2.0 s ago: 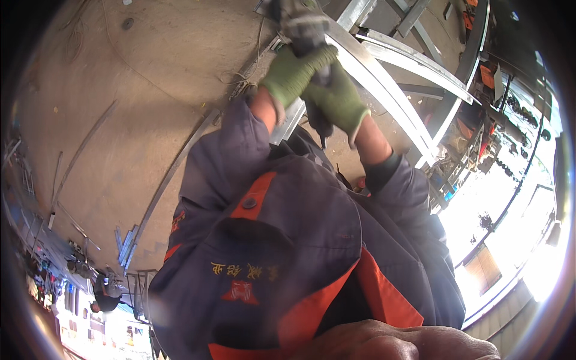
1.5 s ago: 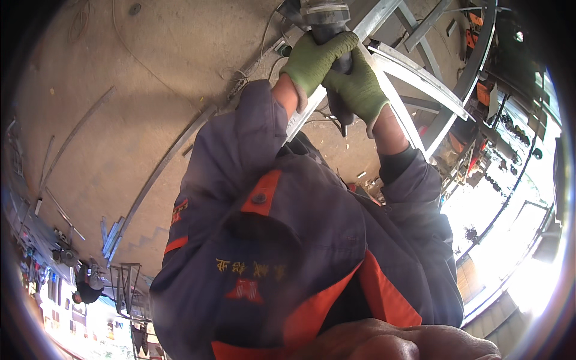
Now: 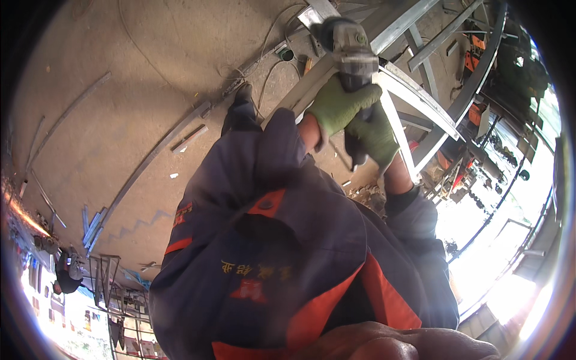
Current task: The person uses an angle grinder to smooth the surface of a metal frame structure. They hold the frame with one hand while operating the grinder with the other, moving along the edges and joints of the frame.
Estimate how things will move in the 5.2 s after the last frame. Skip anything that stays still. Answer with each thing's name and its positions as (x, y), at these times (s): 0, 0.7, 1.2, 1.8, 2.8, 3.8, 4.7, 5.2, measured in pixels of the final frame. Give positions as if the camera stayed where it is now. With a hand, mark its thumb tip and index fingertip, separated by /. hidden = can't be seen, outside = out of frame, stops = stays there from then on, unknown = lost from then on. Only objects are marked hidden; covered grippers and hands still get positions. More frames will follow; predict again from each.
angle grinder: (356, 79) (339, 80) (336, 83) (337, 84) (351, 106) (346, 83) (356, 115) (367, 127)
left hand: (381, 86)/(371, 76) (363, 87)/(351, 78) (362, 93)/(349, 84) (363, 91)/(353, 85) (373, 120)/(359, 117) (368, 99)/(359, 98) (374, 127)/(362, 128) (382, 138)/(370, 139)
right hand: (342, 111)/(353, 88) (323, 109)/(332, 83) (316, 117)/(328, 88) (316, 118)/(327, 91) (335, 138)/(344, 115) (329, 127)/(344, 105) (332, 137)/(344, 123) (343, 146)/(352, 131)

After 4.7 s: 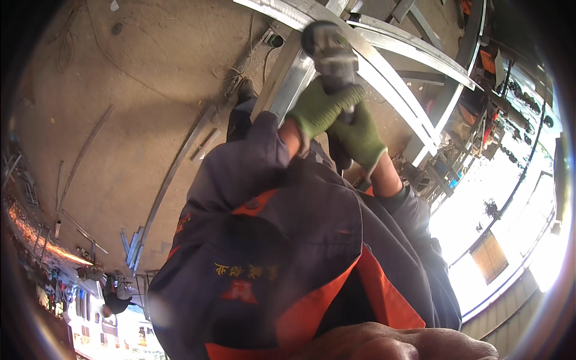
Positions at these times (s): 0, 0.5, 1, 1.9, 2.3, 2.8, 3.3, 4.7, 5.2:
angle grinder: (338, 81) (355, 91) (325, 53) (391, 127) (402, 137) (406, 141) (403, 143) (348, 105) (325, 83)
left hand: (359, 90)/(350, 94) (374, 99)/(364, 104) (352, 64)/(342, 67) (402, 138)/(394, 134) (413, 149)/(407, 143) (416, 151)/(412, 145) (413, 153)/(409, 147) (364, 115)/(359, 109) (347, 90)/(341, 86)
right hand: (317, 112)/(331, 93) (332, 118)/(343, 100) (316, 96)/(325, 69) (371, 143)/(376, 132) (385, 151)/(389, 144) (395, 158)/(399, 144) (395, 161)/(399, 143) (341, 134)/(349, 110) (316, 116)/(334, 90)

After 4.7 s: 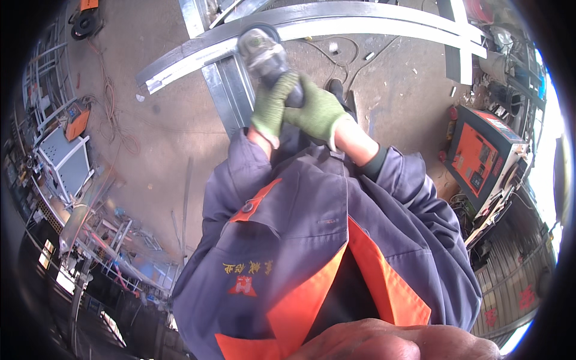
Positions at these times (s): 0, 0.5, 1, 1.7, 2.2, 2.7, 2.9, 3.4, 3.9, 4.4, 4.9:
angle grinder: (279, 79) (238, 83) (228, 88) (272, 82) (240, 82) (267, 77) (260, 78) (417, 71) (452, 72) (476, 71) (450, 61)
curved metal tube: (306, 28) (306, 28) (306, 28) (306, 28) (306, 28) (306, 28) (306, 28) (306, 28) (325, 15) (330, 14) (325, 18)
left hand: (298, 76)/(300, 71) (248, 77)/(256, 72) (237, 83)/(244, 78) (275, 83)/(280, 77) (249, 74)/(255, 70) (276, 77)/(278, 69) (270, 74)/(272, 66) (430, 75)/(416, 73) (339, 54)/(324, 23) (291, 42)/(283, 22) (286, 40)/(282, 25)
right hand: (287, 111)/(301, 77) (248, 115)/(267, 74) (236, 120)/(255, 81) (257, 118)/(286, 82) (245, 117)/(262, 71) (271, 115)/(286, 73) (268, 115)/(281, 75) (404, 89)/(414, 74) (444, 81)/(449, 73) (467, 74)/(469, 73) (441, 75)/(447, 62)

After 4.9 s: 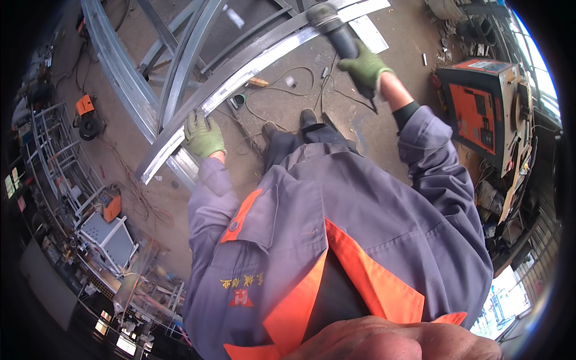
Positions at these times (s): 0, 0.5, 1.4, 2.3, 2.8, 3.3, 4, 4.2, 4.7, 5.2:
angle grinder: (344, 43) (312, 63) (277, 89) (169, 168) (191, 152) (360, 98) (335, 110) (301, 107) (366, 68) (339, 77)
curved metal tube: (248, 72) (255, 69) (226, 87) (226, 87) (226, 87) (236, 78) (248, 81) (247, 93) (259, 95) (254, 101)
left hand: (207, 118)/(199, 110) (209, 120)/(201, 110) (212, 140)/(202, 137) (201, 207)/(197, 204) (198, 201)/(193, 198) (202, 125)/(188, 111) (213, 133)/(198, 123) (213, 140)/(201, 131) (211, 146)/(201, 139) (210, 145)/(201, 139)
right hand: (338, 65)/(347, 45) (316, 88)/(322, 63) (281, 111)/(287, 85) (176, 188)/(176, 160) (198, 175)/(200, 143) (348, 112)/(355, 105) (328, 134)/(335, 112) (300, 134)/(307, 100) (349, 85)/(362, 77) (329, 100)/(343, 82)

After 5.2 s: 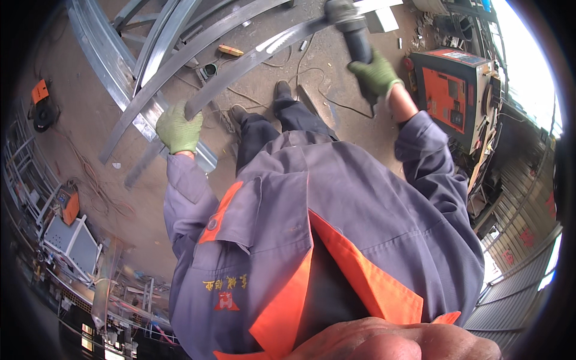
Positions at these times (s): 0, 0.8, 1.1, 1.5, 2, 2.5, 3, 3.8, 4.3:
angle grinder: (357, 45) (335, 53) (283, 88) (309, 67) (318, 68) (367, 84) (420, 90) (380, 42) (382, 39)
curved metal tube: (245, 64) (238, 68) (226, 78) (226, 78) (226, 78) (226, 78) (265, 42) (281, 46) (292, 49)
left hand: (197, 110)/(186, 102) (198, 109)/(187, 99) (237, 120)/(219, 110) (325, 61)/(323, 65) (337, 67)/(324, 67) (387, 96)/(371, 80) (297, 50)/(287, 31) (301, 46)/(289, 30) (305, 47)/(293, 31)
right hand: (347, 65)/(356, 51) (326, 79)/(338, 59) (286, 116)/(286, 85) (324, 89)/(319, 68) (339, 84)/(327, 71) (370, 108)/(365, 86) (416, 99)/(403, 86) (373, 52)/(380, 44) (377, 50)/(386, 43)

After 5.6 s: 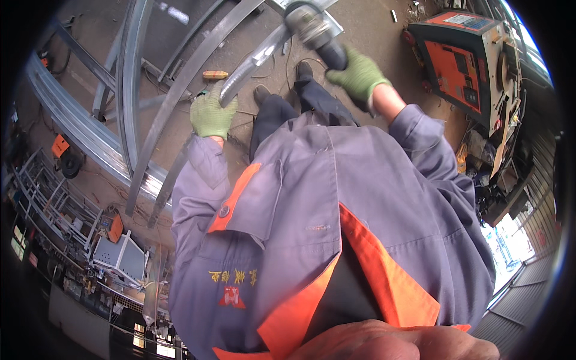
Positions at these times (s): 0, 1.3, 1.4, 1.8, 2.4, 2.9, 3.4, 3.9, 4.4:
angle grinder: (329, 50) (373, 44) (372, 46) (371, 41) (372, 32) (345, 62) (322, 67) (320, 68) (300, 88)
curved metal tube: (230, 86) (237, 75) (237, 78) (238, 84) (239, 84) (235, 87) (233, 87) (232, 86) (228, 91)
left hand: (235, 97)/(222, 83) (230, 102)/(218, 86) (229, 103)/(218, 87) (230, 108)/(216, 90) (231, 109)/(217, 90) (231, 103)/(219, 88) stops
right hand: (330, 74)/(335, 50) (365, 59)/(369, 50) (367, 60)/(367, 52) (366, 53)/(367, 46) (369, 50)/(367, 42) (347, 80)/(341, 64) (324, 85)/(319, 70) (322, 84)/(320, 74) (304, 107)/(299, 94)

